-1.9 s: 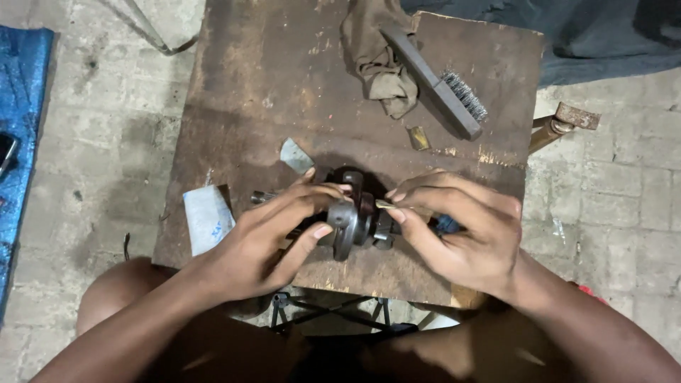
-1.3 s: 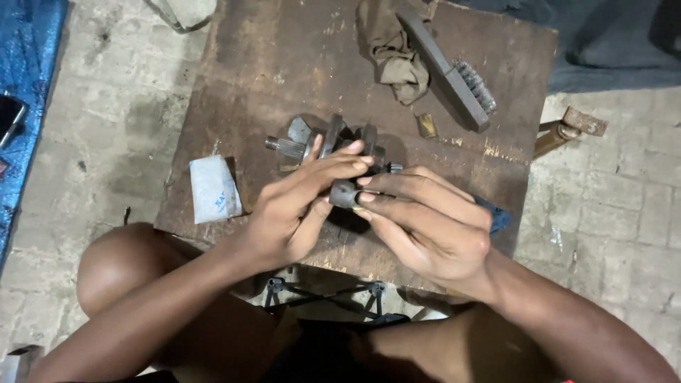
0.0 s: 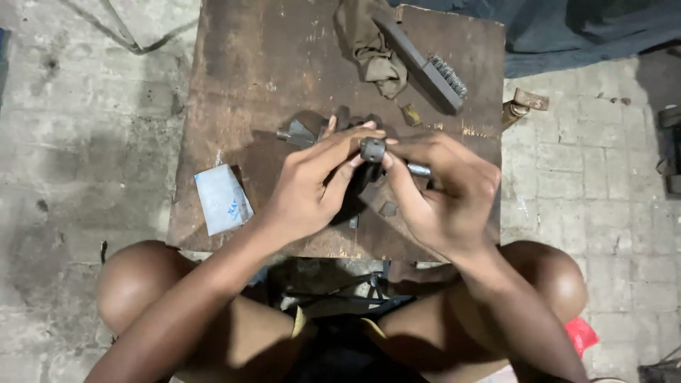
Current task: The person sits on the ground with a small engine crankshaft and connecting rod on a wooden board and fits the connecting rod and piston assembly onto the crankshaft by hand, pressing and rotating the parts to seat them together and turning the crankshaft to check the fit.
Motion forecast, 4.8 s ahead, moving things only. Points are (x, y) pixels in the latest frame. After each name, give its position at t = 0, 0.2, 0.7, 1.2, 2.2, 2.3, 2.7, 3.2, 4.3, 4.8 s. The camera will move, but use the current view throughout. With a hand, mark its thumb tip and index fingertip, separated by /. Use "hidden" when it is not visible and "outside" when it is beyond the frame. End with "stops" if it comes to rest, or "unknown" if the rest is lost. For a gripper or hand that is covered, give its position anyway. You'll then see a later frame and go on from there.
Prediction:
steel crankshaft with connecting rod: (358, 151) (361, 153) (363, 155) (356, 152) (363, 152) (364, 153) (366, 172) (372, 154) (358, 199) (372, 137)
small folded strip of sandpaper: hidden hidden (399, 153) (382, 134) (360, 122) (361, 127) hidden hidden hidden hidden
left hand: (353, 163)/(373, 134) (359, 164)/(379, 136) (363, 162)/(379, 128) (352, 138)/(363, 116) (356, 132)/(362, 107) (358, 139)/(362, 112) (357, 140)/(359, 132) (368, 141)/(372, 122) (357, 130)/(365, 120) (373, 142)/(363, 142)
right hand: (388, 161)/(389, 147) (390, 156)/(399, 144) (410, 162)/(432, 160) (386, 149)/(388, 139) (386, 136)/(385, 110) (386, 136)/(386, 115) (389, 148)/(393, 141) (393, 151)/(402, 133) (385, 141)/(390, 133) (393, 149)/(401, 136)

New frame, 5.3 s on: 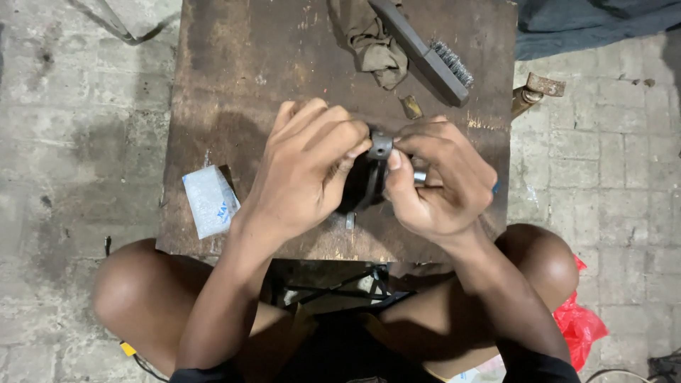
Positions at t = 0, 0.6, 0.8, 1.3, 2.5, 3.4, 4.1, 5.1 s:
steel crankshaft with connecting rod: (368, 170) (370, 151) (366, 138) (365, 144) (358, 209) (365, 140) (374, 163) (360, 211)
left hand: (370, 147)/(363, 144) (370, 152)/(365, 145) (364, 145)/(357, 145) (360, 141)/(356, 146) (355, 138)/(348, 156) (357, 168)/(357, 175) (367, 178)/(365, 174) (352, 137)/(350, 152)
right hand: (392, 153)/(399, 146) (391, 150)/(398, 144) (388, 149)/(396, 142) (388, 153)/(395, 146) (382, 145)/(382, 148) (386, 179)/(389, 175) (396, 179)/(401, 172) (378, 149)/(381, 150)

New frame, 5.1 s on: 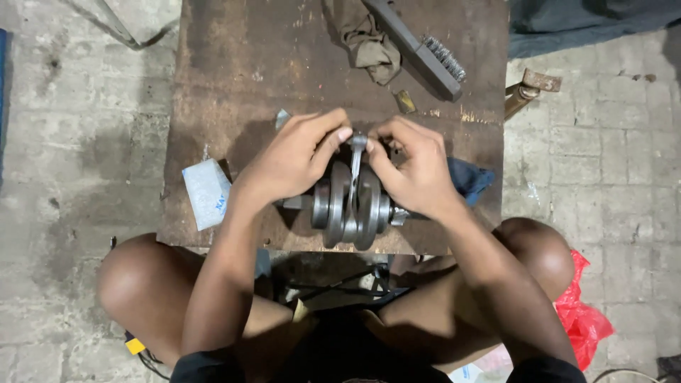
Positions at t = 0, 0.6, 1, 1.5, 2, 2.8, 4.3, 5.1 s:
steel crankshaft with connecting rod: (353, 202) (363, 103) (357, 93) (356, 193) (375, 161) (369, 110) (376, 158) (368, 125)
left hand: (343, 129)/(343, 145) (336, 151)/(363, 139) (343, 130)/(347, 128) (347, 129)/(353, 123) (363, 151)/(368, 144) (345, 158)/(356, 163) (367, 112)/(371, 129) (361, 150)/(363, 144)
right hand: (370, 141)/(373, 143) (371, 154)/(371, 157) (374, 127)/(373, 133) (380, 137)/(378, 132) (401, 150)/(400, 144) (380, 168)/(373, 172) (399, 118)/(398, 119) (391, 163)/(393, 156)

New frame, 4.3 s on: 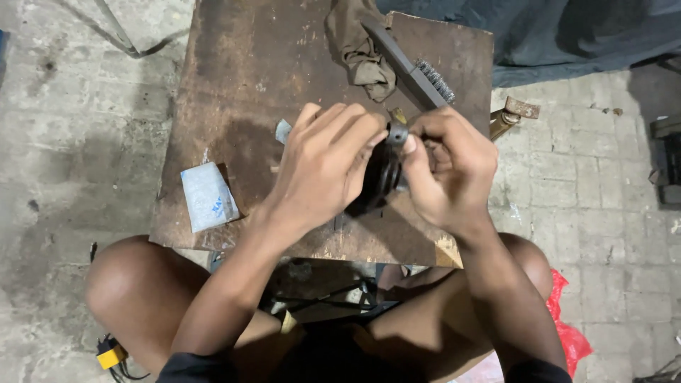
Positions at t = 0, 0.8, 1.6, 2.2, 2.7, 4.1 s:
steel crankshaft with connecting rod: (383, 170) (375, 138) (384, 176) (387, 115) (372, 207) (384, 149)
left hand: (378, 126)/(380, 143) (369, 162)/(371, 157) (364, 166)/(371, 163) (362, 152)/(370, 145) (370, 152)/(374, 148) (372, 174)/(377, 170)
right hand: (406, 133)/(405, 134) (396, 176)/(398, 169) (404, 173)/(404, 169) (395, 157)/(391, 158) (400, 168)/(401, 164) (402, 189)/(403, 186)

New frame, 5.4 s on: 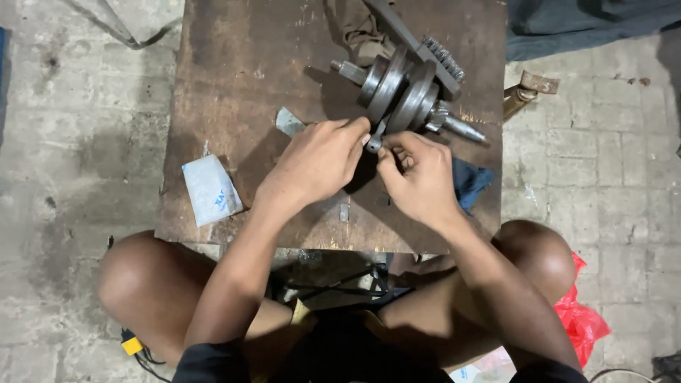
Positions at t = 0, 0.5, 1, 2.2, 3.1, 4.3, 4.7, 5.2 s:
steel crankshaft with connecting rod: (398, 98) (418, 175) (390, 182) (407, 184) (396, 113) (404, 169) (401, 111) (387, 148)
left hand: (354, 139)/(367, 130) (404, 162)/(405, 158) (388, 133)/(389, 133) (395, 155)/(397, 152) (379, 150)/(381, 139) (399, 167)/(399, 164) (389, 143)/(391, 137) (268, 85)/(279, 83)
right hand: (386, 153)/(383, 151) (438, 167)/(444, 168) (412, 149)/(416, 141) (430, 166)/(433, 167) (407, 161)/(408, 153) (428, 176)/(433, 171) (399, 156)/(433, 131) (407, 160)/(421, 143)

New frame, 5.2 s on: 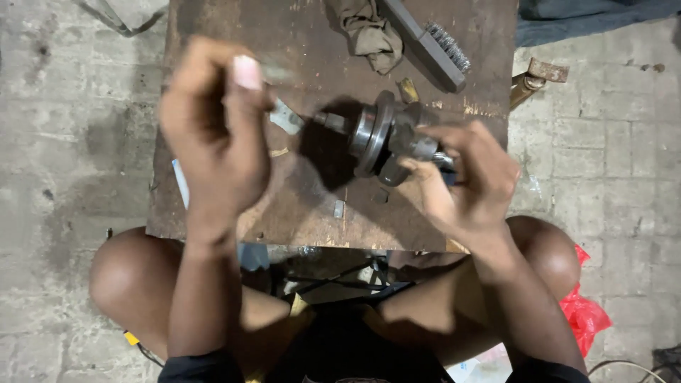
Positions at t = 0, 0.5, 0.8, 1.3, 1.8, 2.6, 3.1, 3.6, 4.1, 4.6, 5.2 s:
steel crankshaft with connecting rod: (387, 140) (395, 149) (401, 152) (401, 158) (400, 159) (393, 158) (392, 160) (392, 169) (389, 171) (394, 166) (388, 170)
small folded strip of sandpaper: (275, 72) (388, 152) (404, 165) (410, 164) (424, 168) (401, 162) (388, 159) (401, 157) (399, 167) (399, 162) (398, 159)
left hand: (253, 76)/(265, 73) (370, 146)/(383, 153) (393, 160)/(396, 157) (396, 168)/(393, 168) (390, 175)/(379, 165) (395, 180)/(387, 152) (398, 171)/(390, 139) (408, 170)/(409, 134) (403, 181)/(402, 148) (402, 174)/(403, 140) (403, 172)/(404, 139)
right hand: (408, 153)/(423, 135) (399, 157)/(413, 127) (402, 166)/(409, 126) (415, 179)/(411, 175) (420, 191)/(423, 183) (421, 196)/(418, 173) (426, 188)/(419, 169) (416, 196)/(415, 166) (435, 205)/(416, 177) (423, 181)/(415, 161) (447, 182)/(435, 163)

